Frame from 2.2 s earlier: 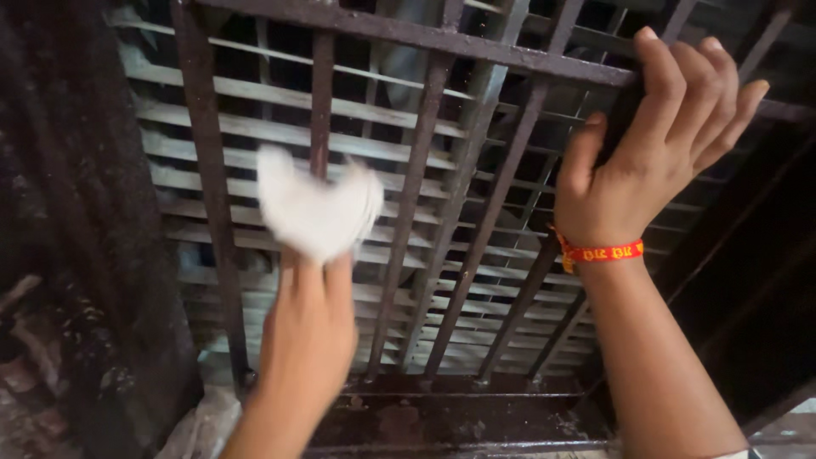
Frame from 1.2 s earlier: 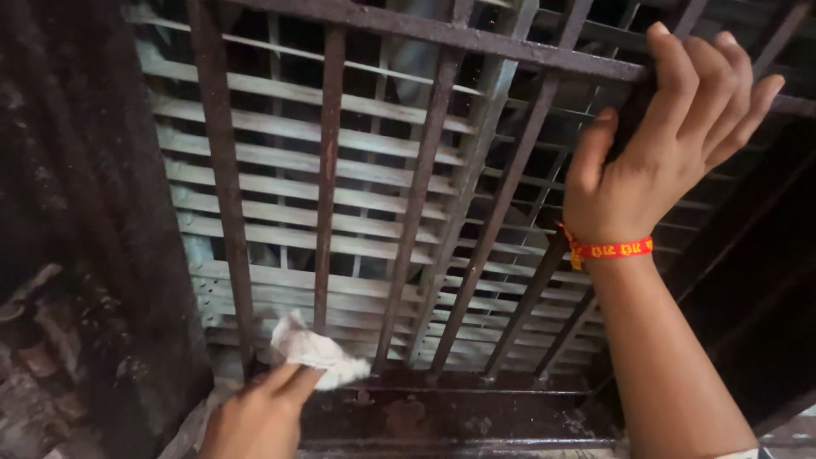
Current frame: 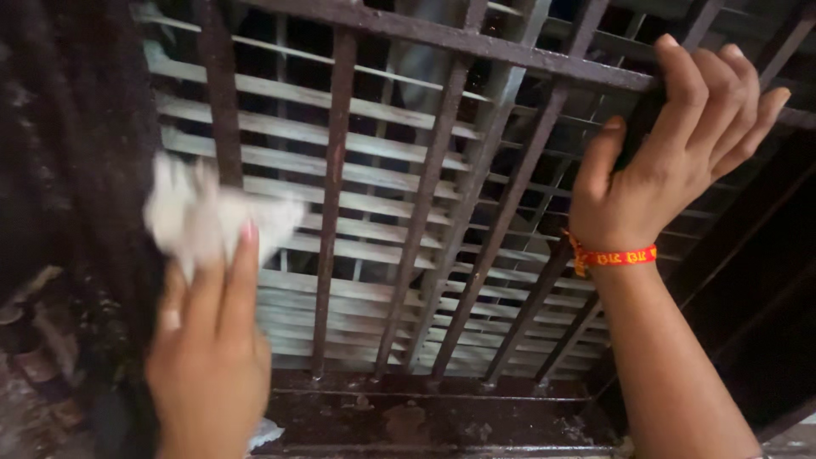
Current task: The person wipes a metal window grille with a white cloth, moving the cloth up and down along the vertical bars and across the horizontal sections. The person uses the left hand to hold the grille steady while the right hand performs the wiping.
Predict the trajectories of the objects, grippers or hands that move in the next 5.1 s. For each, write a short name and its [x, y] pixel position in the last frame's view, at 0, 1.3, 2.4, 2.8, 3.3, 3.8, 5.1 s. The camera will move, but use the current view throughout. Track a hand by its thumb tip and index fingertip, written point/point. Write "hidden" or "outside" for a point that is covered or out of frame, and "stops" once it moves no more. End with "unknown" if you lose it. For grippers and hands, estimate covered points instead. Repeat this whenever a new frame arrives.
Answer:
white cloth: [214, 214] [331, 133] [371, 348] [408, 201] [380, 346] [415, 267] [444, 133]
left hand: [237, 309]/[244, 242] [334, 243]/[358, 189] [392, 378]/[385, 341] [420, 291]/[434, 242] [402, 394]/[398, 379] [417, 306]/[417, 277] [434, 221]/[455, 159]

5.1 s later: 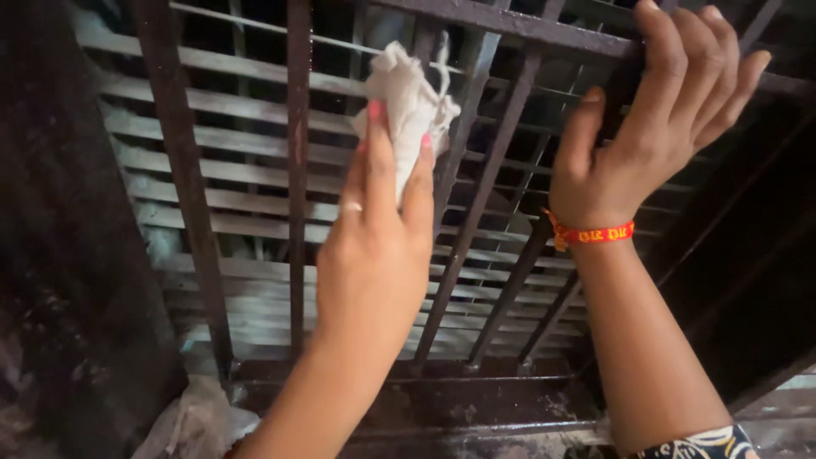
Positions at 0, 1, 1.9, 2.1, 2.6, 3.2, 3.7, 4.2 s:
white cloth: [407, 108] [485, 131] [456, 256] [422, 347] [527, 243] [575, 150] [601, 229] [523, 349]
left hand: [402, 203]/[419, 135] [434, 101]/outside [410, 122]/outside [401, 125]/[388, 7] [409, 120]/outside [409, 120]/outside [408, 117]/outside [403, 111]/outside
right hand: [592, 96]/[639, 15] [462, 170]/[453, 119] [460, 281]/[454, 247] [448, 380]/[431, 330] [534, 267]/[528, 243] [561, 175]/[562, 140] [599, 254]/[589, 224] [526, 369]/[515, 317]

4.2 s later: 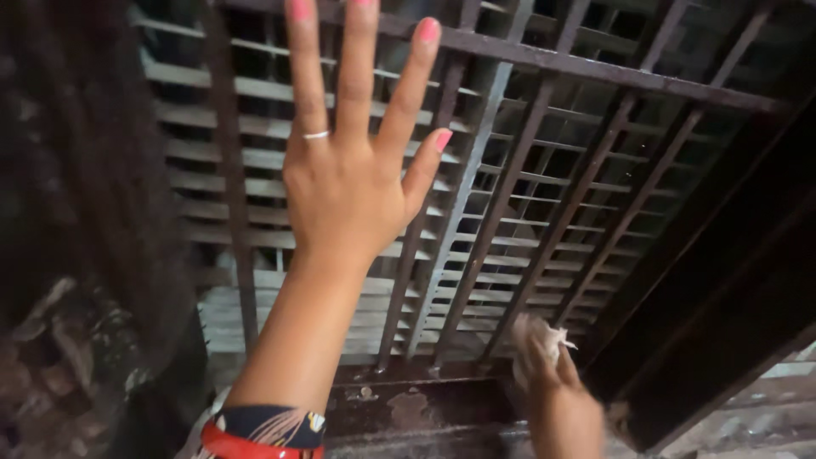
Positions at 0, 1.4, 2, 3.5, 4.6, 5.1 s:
white cloth: [539, 348] [378, 335] [383, 274] [381, 319] [389, 357] [360, 341]
left hand: [440, 132]/[436, 28] [397, 121]/[404, 42] [394, 147]/[383, 29] [391, 134]/[389, 53] [395, 126]/[391, 76] [397, 116]/[392, 73]
right hand: [542, 367]/[530, 318] [406, 380]/[388, 326] [399, 301]/[394, 258] [382, 355]/[368, 318] [368, 416]/[376, 355] [340, 394]/[340, 363]

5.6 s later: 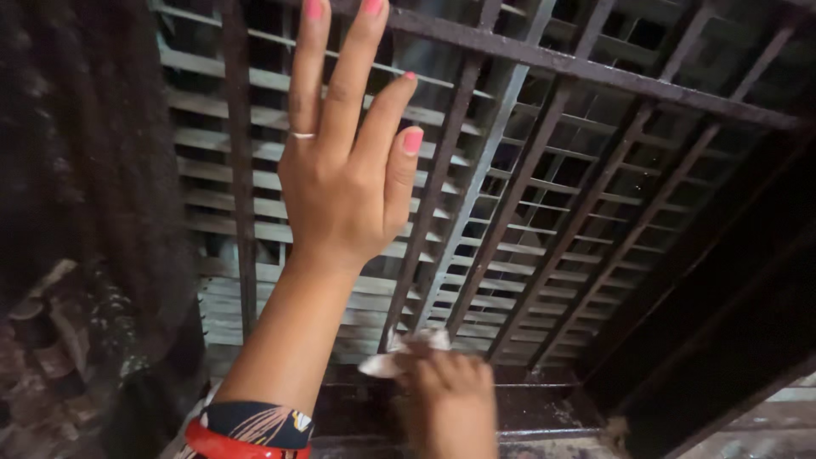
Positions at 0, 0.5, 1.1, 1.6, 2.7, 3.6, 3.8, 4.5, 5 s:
white cloth: [405, 352] [492, 353] [525, 365] [514, 388] [554, 380] [524, 372] [489, 383] [493, 223] [587, 159]
left hand: [417, 118]/[410, 84] [406, 117]/[404, 99] [407, 119]/[405, 106] [408, 118]/[405, 108] stops
right hand: [402, 383]/[411, 364] [470, 398]/[485, 371] [519, 391]/[526, 367] [524, 400]/[525, 377] [561, 403]/[558, 365] [537, 394]/[539, 351] [484, 372]/[506, 333] [485, 258]/[488, 188] [578, 238]/[589, 180]

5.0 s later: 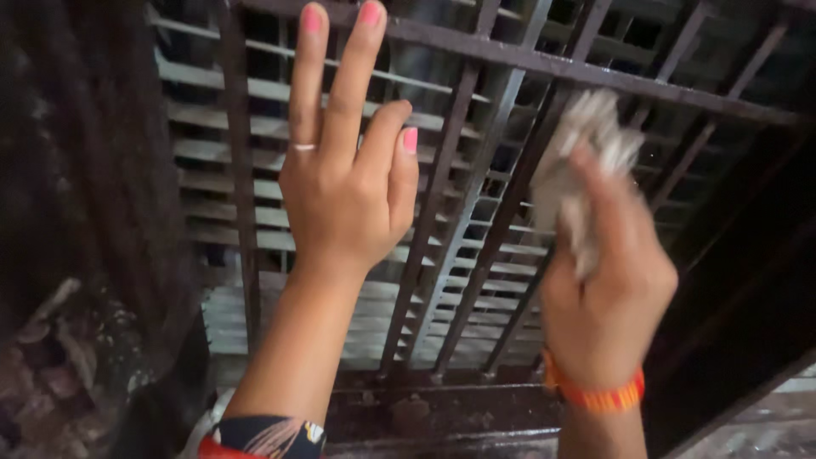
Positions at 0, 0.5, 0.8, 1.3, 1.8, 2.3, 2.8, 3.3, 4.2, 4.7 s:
white cloth: [584, 159] [474, 355] [476, 128] [431, 219] [471, 130] [441, 239] [474, 149] [438, 236] [463, 187] [422, 338]
left hand: [404, 122]/[401, 119] [404, 126]/[407, 100] [409, 138]/[403, 65] [385, 205]/[386, 159] [475, 174]/[425, 112] [441, 251]/[402, 227] [432, 154]/[458, 132] [419, 256]/[407, 230] [443, 205]/[426, 164] [399, 353]/[378, 289]
right hand: [578, 238]/[586, 180] [469, 384]/[449, 331] [433, 188]/[427, 141] [382, 306]/[421, 204] [669, 87]/outside [671, 94]/[732, 28] [677, 93]/[750, 23] [674, 98]/[726, 40] [679, 101]/[698, 56] [676, 97]/[691, 51]

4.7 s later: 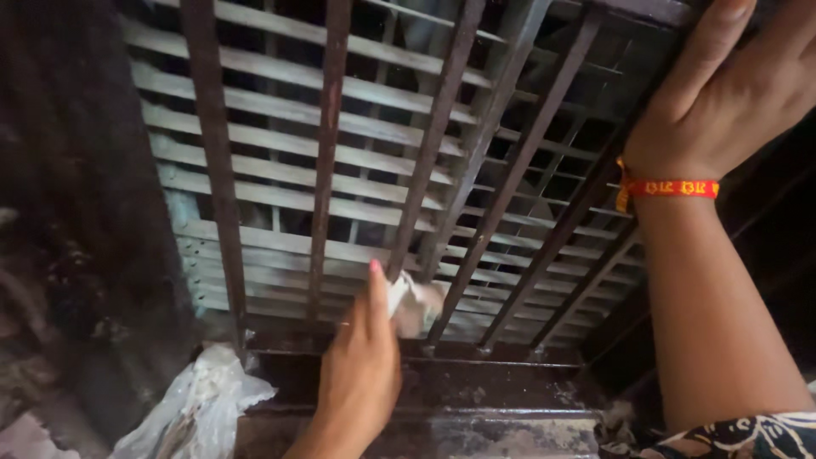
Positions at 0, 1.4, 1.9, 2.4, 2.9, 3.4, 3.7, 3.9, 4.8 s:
white cloth: [413, 306] [372, 303] [429, 88] [311, 77] [303, 310] [333, 32] [308, 304] [316, 223] [320, 80]
left hand: [388, 320]/[369, 251] [380, 345]/[389, 297] [450, 156]/[444, 113] [356, 222]/[352, 181] [316, 342]/[324, 300] [364, 108]/[350, 49] [315, 344]/[321, 313] [308, 320]/[333, 246] [331, 191]/[343, 120]
right hand: [735, 32]/outside [724, 41]/outside [739, 37]/outside [724, 44]/outside [740, 12]/outside [747, 17]/outside [742, 17]/outside [742, 18]/outside [737, 43]/outside

